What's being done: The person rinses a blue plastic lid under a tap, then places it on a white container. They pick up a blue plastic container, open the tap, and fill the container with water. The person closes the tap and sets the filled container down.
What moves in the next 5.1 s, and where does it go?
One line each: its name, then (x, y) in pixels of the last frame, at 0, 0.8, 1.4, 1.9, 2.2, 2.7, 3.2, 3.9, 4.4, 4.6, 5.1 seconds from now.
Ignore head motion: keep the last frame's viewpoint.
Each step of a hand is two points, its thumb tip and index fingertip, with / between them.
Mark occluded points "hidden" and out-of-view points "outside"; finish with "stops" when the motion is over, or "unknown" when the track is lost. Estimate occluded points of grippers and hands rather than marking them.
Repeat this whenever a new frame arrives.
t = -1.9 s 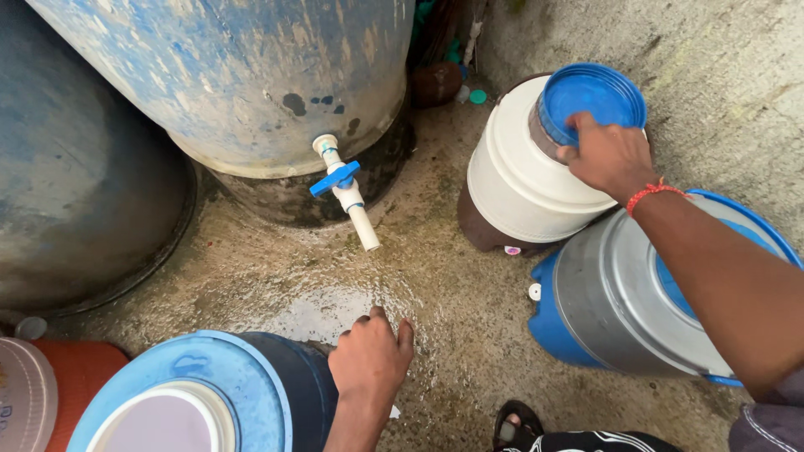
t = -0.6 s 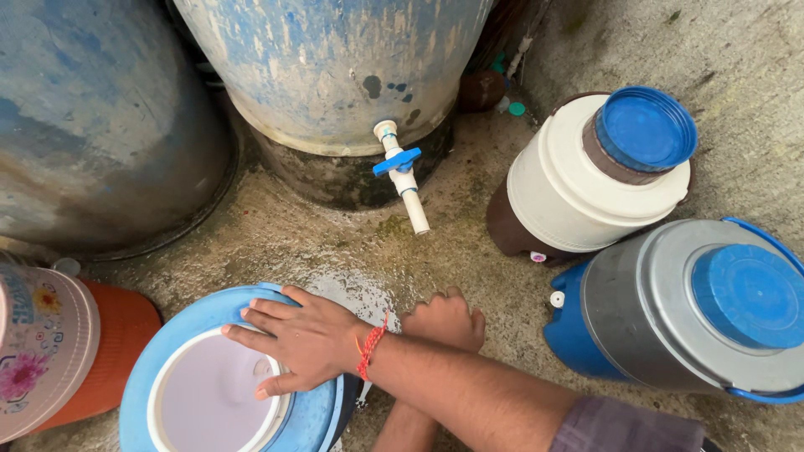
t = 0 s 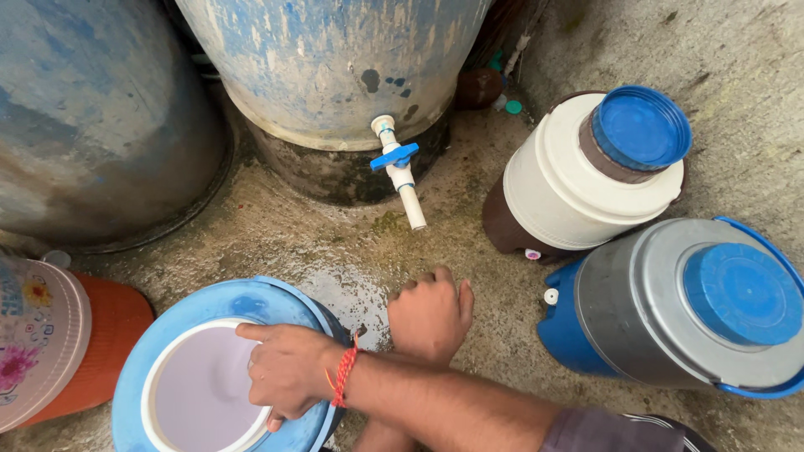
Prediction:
blue plastic water container: (226, 370) (284, 328) (343, 332) (369, 344) (366, 345) (381, 345) (391, 325) (390, 317) (392, 319) (404, 324) (413, 328)
left hand: (466, 284)/(439, 287) (485, 293)/(463, 301) (508, 389)/(490, 389) (370, 267)/(335, 231) (352, 295)/(314, 274) (346, 298)/(335, 276) (373, 284)/(368, 262) (358, 318)/(331, 323) (338, 311)/(330, 326) (354, 319)/(344, 331) (381, 313)/(366, 336)
right hand: (272, 427)/(288, 395) (302, 365)/(319, 359) (395, 361)/(405, 331) (431, 358)/(431, 338) (425, 354)/(392, 342) (431, 324)/(456, 267) (435, 331)/(452, 284) (401, 334)/(396, 317) (395, 371)/(409, 366) (390, 392)/(410, 373) (390, 363)/(409, 366)

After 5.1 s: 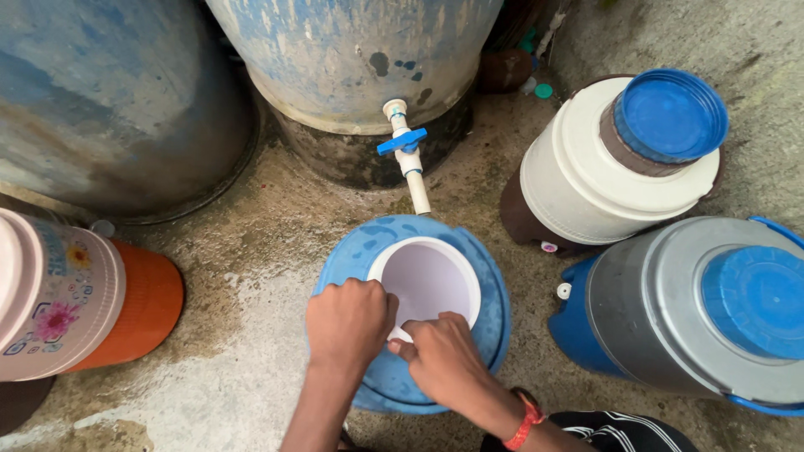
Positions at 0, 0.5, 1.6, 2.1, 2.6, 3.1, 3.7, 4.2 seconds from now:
blue plastic water container: (415, 311) (403, 322) (418, 324) (425, 324) (420, 318) (421, 319) (413, 322) (410, 314)
left hand: (384, 294)/(369, 315) (281, 254)/(256, 267) (309, 287)/(324, 305) (320, 280)/(331, 299) (319, 278)/(320, 299) (324, 276)/(327, 299) (418, 350)/(401, 267) (402, 325)/(385, 286)
right hand: (389, 343)/(409, 347) (465, 280)/(469, 292) (522, 258)/(516, 286) (521, 254)/(514, 286) (518, 256)/(509, 287) (513, 257)/(505, 285) (438, 309)/(432, 242) (438, 324)/(438, 272)

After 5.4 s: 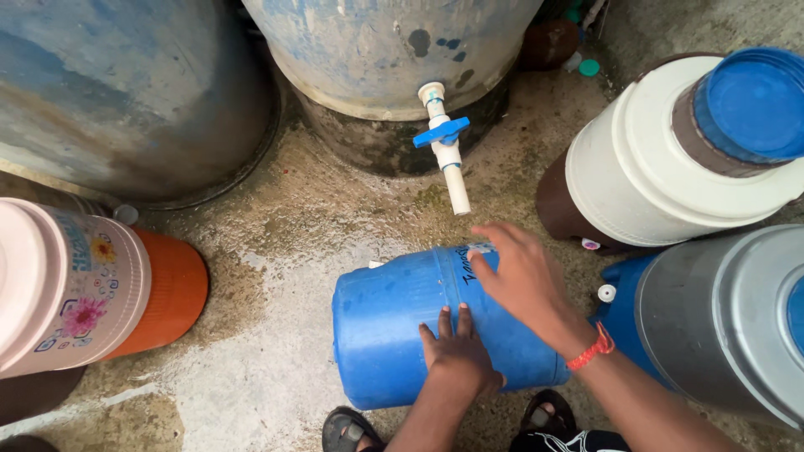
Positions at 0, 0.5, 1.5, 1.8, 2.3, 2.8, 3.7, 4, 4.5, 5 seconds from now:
blue plastic water container: (446, 326) (450, 321) (437, 313) (438, 307) (438, 308) (439, 307) (439, 306) (439, 306) (439, 305) (448, 307)
left hand: (500, 384)/(469, 320) (529, 380)/(487, 322) (515, 371)/(484, 301) (509, 350)/(483, 288) (509, 350)/(484, 288) (508, 350)/(483, 288) (506, 346)/(481, 285) stops
right hand: (473, 253)/(476, 230) (401, 151)/(445, 118) (413, 140)/(454, 131) (418, 144)/(455, 132) (418, 145)/(456, 129) (420, 145)/(455, 127) (419, 148)/(452, 125) (418, 149)/(451, 125) (419, 149)/(448, 125) (488, 172)/(486, 169)

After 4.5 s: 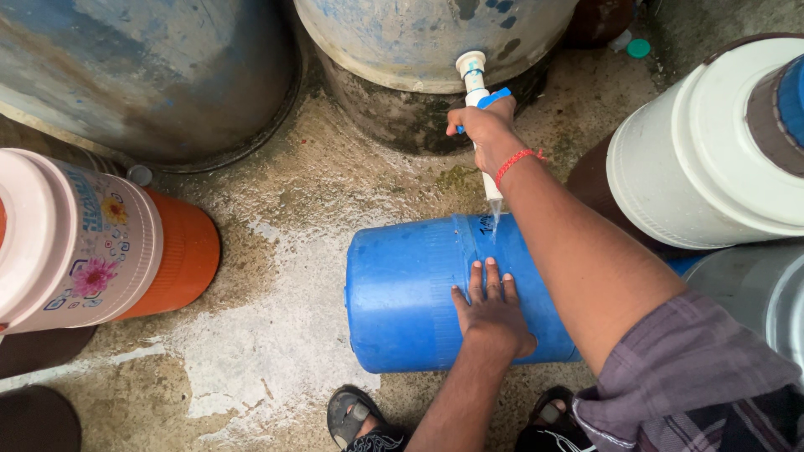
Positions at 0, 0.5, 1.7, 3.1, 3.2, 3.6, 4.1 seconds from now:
blue plastic water container: (457, 293) (467, 295) (477, 290) stops
left hand: (525, 341)/(503, 275) (521, 343)/(503, 273) (531, 329)/(510, 269) (545, 370)/(520, 297) (549, 375)/(521, 300) (554, 380)/(525, 303) (551, 349)/(522, 291)
right hand: (449, 126)/(483, 102) (523, 156)/(520, 152) (538, 243)/(561, 223) (534, 248)/(565, 227) (532, 249)/(566, 226) (532, 250)/(572, 231) (548, 269)/(583, 254)

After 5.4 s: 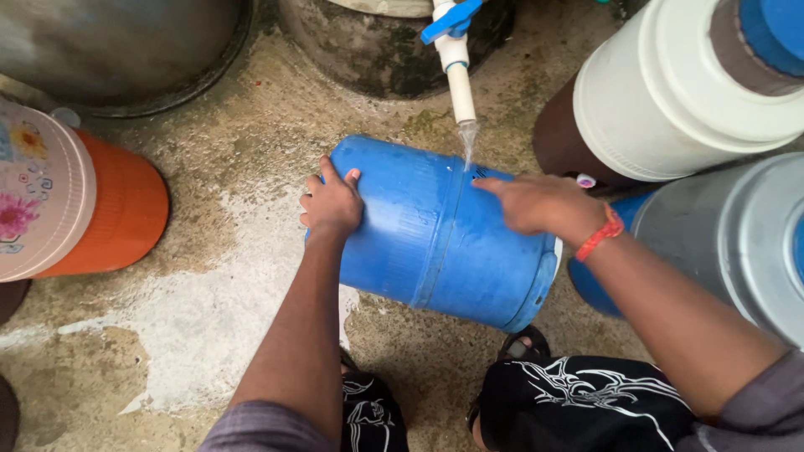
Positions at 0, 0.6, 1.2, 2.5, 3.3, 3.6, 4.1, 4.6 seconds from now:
left hand: (357, 170)/(322, 154) (376, 162)/(339, 145) (352, 172)/(318, 163) (362, 178)/(328, 161) (365, 175)/(331, 160) (368, 176)/(335, 159) (371, 176)/(338, 157) (363, 179)/(330, 161)
right hand: (515, 211)/(476, 181) (544, 216)/(488, 182) (544, 208)/(485, 173) (542, 212)/(480, 186) (529, 210)/(480, 180) (512, 202)/(475, 166) (516, 201)/(486, 154) (531, 211)/(485, 163)

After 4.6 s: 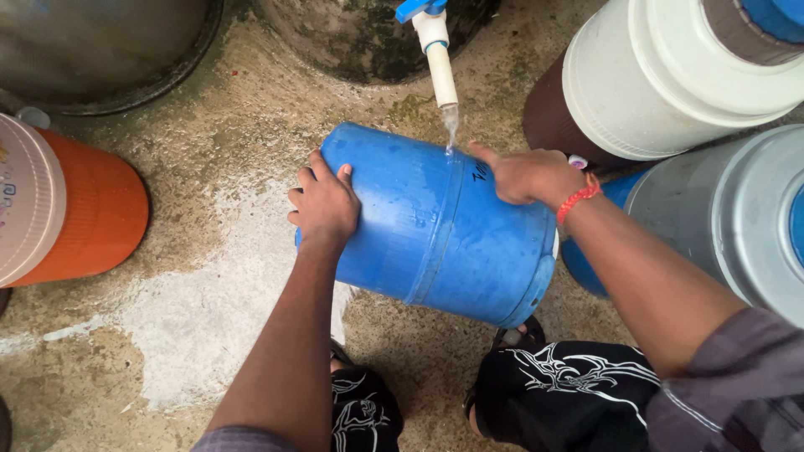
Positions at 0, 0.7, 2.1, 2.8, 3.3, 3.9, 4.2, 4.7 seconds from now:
left hand: (346, 168)/(312, 151) (328, 177)/(292, 167) (463, 213)/(439, 196) (464, 223)/(440, 205) (465, 226)/(442, 205) (466, 230)/(444, 211) stops
right hand: (521, 194)/(473, 146) (496, 166)/(466, 151) (508, 176)/(471, 152) (461, 178)/(442, 162) (454, 193)/(437, 168) (447, 182)/(432, 168) (470, 110)/(465, 137) (462, 122)/(486, 144)

